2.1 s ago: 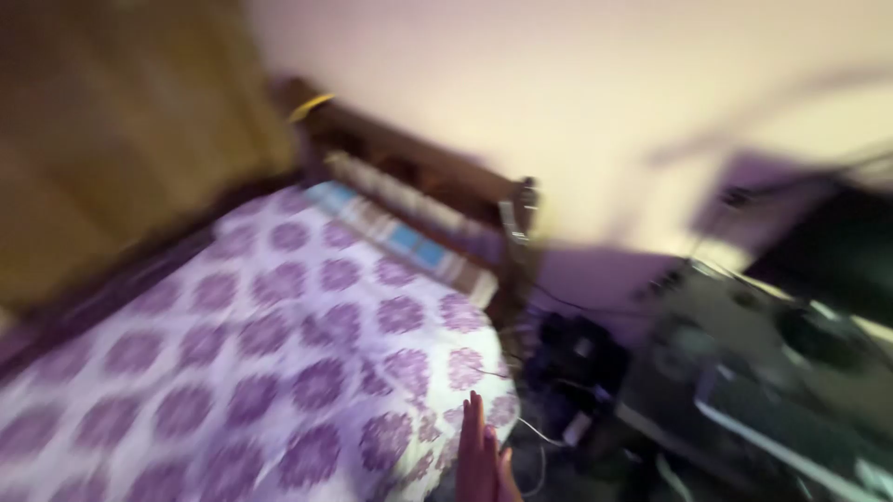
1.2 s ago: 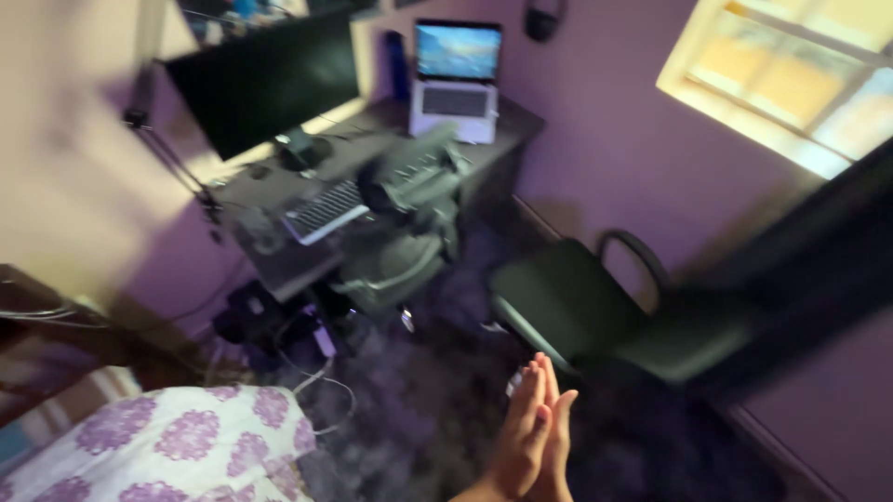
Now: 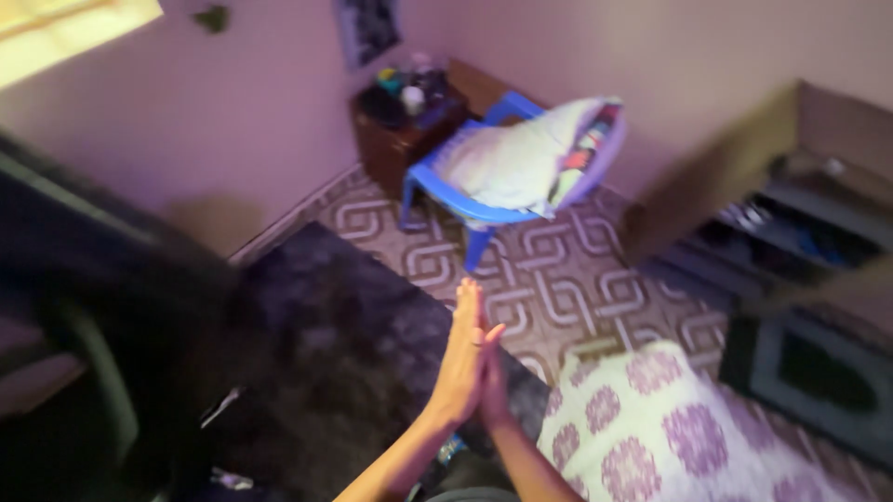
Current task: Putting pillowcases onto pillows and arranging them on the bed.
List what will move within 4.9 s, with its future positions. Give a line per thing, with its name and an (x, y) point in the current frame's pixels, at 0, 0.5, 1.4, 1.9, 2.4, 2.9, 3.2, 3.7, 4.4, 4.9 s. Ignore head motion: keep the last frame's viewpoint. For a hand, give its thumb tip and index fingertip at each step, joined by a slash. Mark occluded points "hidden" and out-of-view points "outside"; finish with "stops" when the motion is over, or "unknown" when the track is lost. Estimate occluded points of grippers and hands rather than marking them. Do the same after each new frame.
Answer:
white pillow with pink "smile" lettering: (516, 160) (516, 160) (513, 195) (512, 200) (523, 207) (530, 219) (548, 234) (567, 227) (550, 218) (530, 208)
left hand: (468, 328)/(460, 289) (525, 339)/(520, 304) (545, 254)/(527, 230) (485, 247)/(469, 236) (500, 277)/(494, 267) (510, 281)/(514, 278) (528, 270)/(520, 254) (564, 314)/(567, 265) (514, 247)/(509, 242) (459, 172)/(467, 167)
right hand: (487, 336)/(471, 305) (542, 330)/(523, 299) (561, 291)/(544, 283) (555, 283)/(540, 285) (528, 258)/(518, 259) (525, 250)/(531, 250) (586, 259)/(576, 261) (588, 265)/(581, 266) (570, 234)/(568, 240) (586, 211)/(582, 204)

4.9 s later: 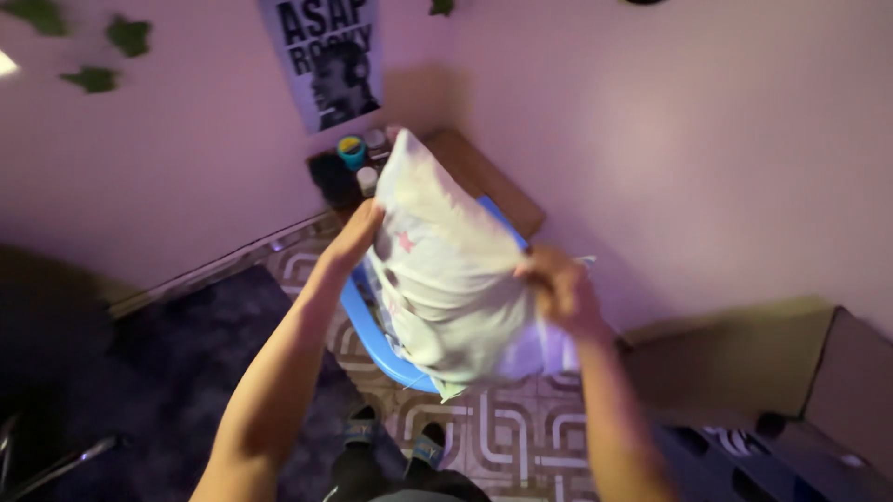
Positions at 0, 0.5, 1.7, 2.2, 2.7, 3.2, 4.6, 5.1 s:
white pillow with pink "smile" lettering: (446, 272) (347, 307) outside outside hidden hidden hidden hidden
left hand: (388, 211)/(405, 203) (297, 341)/(287, 328) outside outside unknown
right hand: (531, 275)/(523, 266) (355, 257)/(353, 227) outside unknown

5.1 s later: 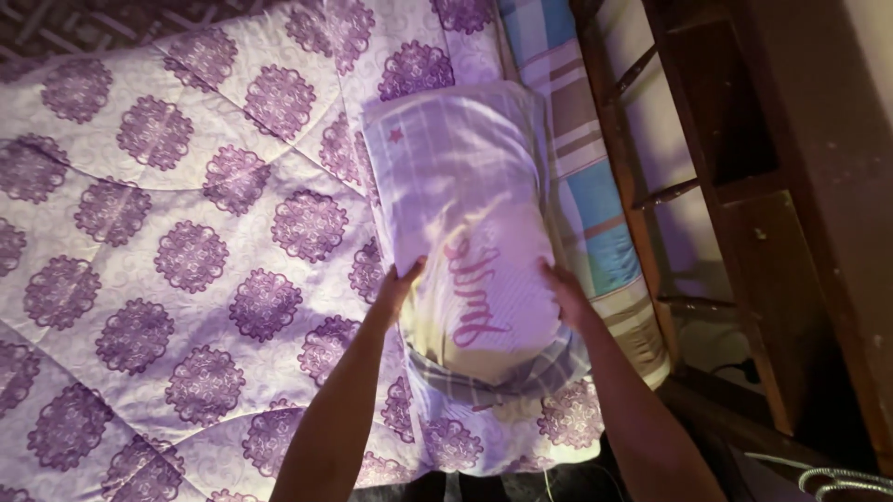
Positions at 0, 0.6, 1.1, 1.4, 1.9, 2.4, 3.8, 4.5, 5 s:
white pillow with pink "smile" lettering: (472, 240) (477, 217) (459, 197) (474, 217) (466, 205) (464, 209) (467, 206) (468, 186) (464, 211)
left hand: (425, 263)/(418, 262) (403, 211)/(406, 194) (425, 339)/(426, 346) (404, 373)/(410, 371) (460, 351)/(453, 322) (471, 369)/(462, 357) (395, 322)/(397, 316) (399, 298)/(411, 289) (422, 337)/(442, 330)
right hand: (538, 265)/(532, 272) (556, 203)/(558, 179) (547, 324)/(554, 317) (588, 347)/(586, 338) (525, 371)/(516, 366) (515, 343)/(520, 327) (570, 292)/(557, 277) (581, 289)/(568, 265) (574, 333)/(555, 313)

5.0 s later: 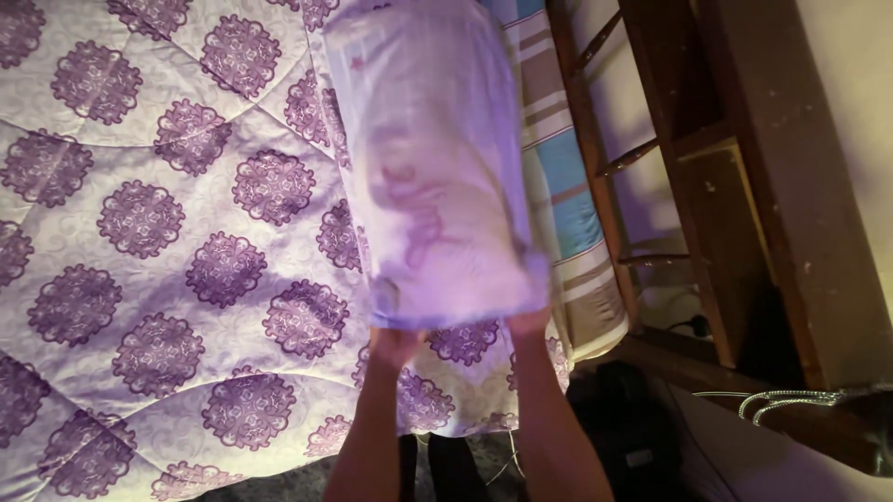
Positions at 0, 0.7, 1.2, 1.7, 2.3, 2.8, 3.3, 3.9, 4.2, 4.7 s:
white pillow with pink "smile" lettering: (435, 165) (431, 158) (433, 166) (433, 167) (430, 174) (430, 166) (435, 168) (459, 169) (438, 169) (433, 179)
left hand: (392, 294)/(413, 287) (352, 300)/(375, 287) (398, 294)/(386, 305) (378, 307)/(375, 315) (385, 334)/(383, 334) (379, 301)/(388, 300) (388, 306)/(407, 304) (407, 313)/(415, 336) (395, 309)/(388, 316) (381, 332)/(383, 341)
right hand: (542, 284)/(525, 267) (531, 261)/(522, 254) (507, 264)/(522, 268) (543, 281)/(542, 285) (548, 289)/(539, 291) (500, 255)/(510, 259) (552, 261)/(541, 252) (577, 262)/(576, 265) (542, 274)/(546, 282) (561, 313)/(555, 312)

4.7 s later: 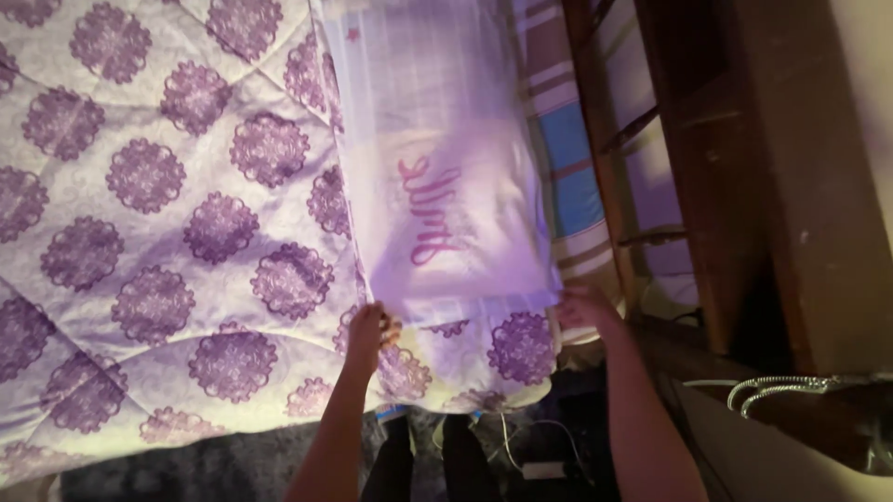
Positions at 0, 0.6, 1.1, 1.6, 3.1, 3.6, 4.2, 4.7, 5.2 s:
white pillow with pink "smile" lettering: (440, 151) (448, 148) (453, 138) (445, 126) (510, 83) (505, 120) (525, 88) (454, 106) (444, 113)
left hand: (381, 300)/(383, 310) (403, 301)/(410, 307) (380, 262)/(373, 253) (383, 110)/(371, 118) (477, 134)/(470, 138) (470, 243)/(466, 239) (512, 56)/(493, 61) (400, 125)/(388, 130) (385, 207)/(380, 219)
right hand: (563, 294)/(558, 293) (571, 282)/(568, 280) (564, 240)/(554, 243) (542, 146)/(534, 156) (593, 162)/(607, 152) (593, 216)/(602, 220) (594, 142)/(590, 150) (528, 182)/(536, 176) (543, 231)/(540, 232)

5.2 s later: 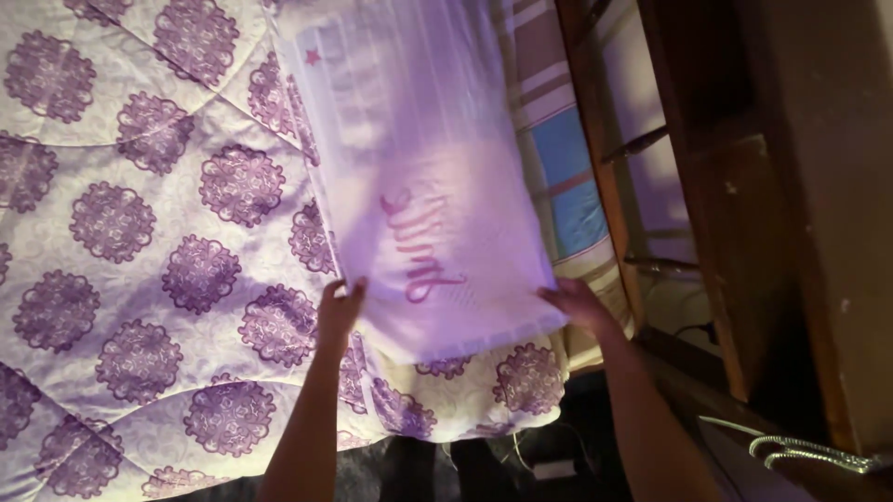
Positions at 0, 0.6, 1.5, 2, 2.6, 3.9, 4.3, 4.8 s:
left hand: (362, 278)/(360, 285) (380, 326)/(358, 306) (363, 246)/(353, 244) (374, 326)/(375, 327) (372, 365)/(374, 371) (370, 371)/(371, 376) (353, 260)/(332, 251) (389, 67)/(366, 28)
right hand: (538, 289)/(534, 285) (537, 308)/(536, 290) (519, 225)/(519, 217) (529, 308)/(527, 312) (536, 320)/(537, 320) (557, 330)/(553, 327) (515, 220)/(526, 200) (423, 67)/(434, 26)

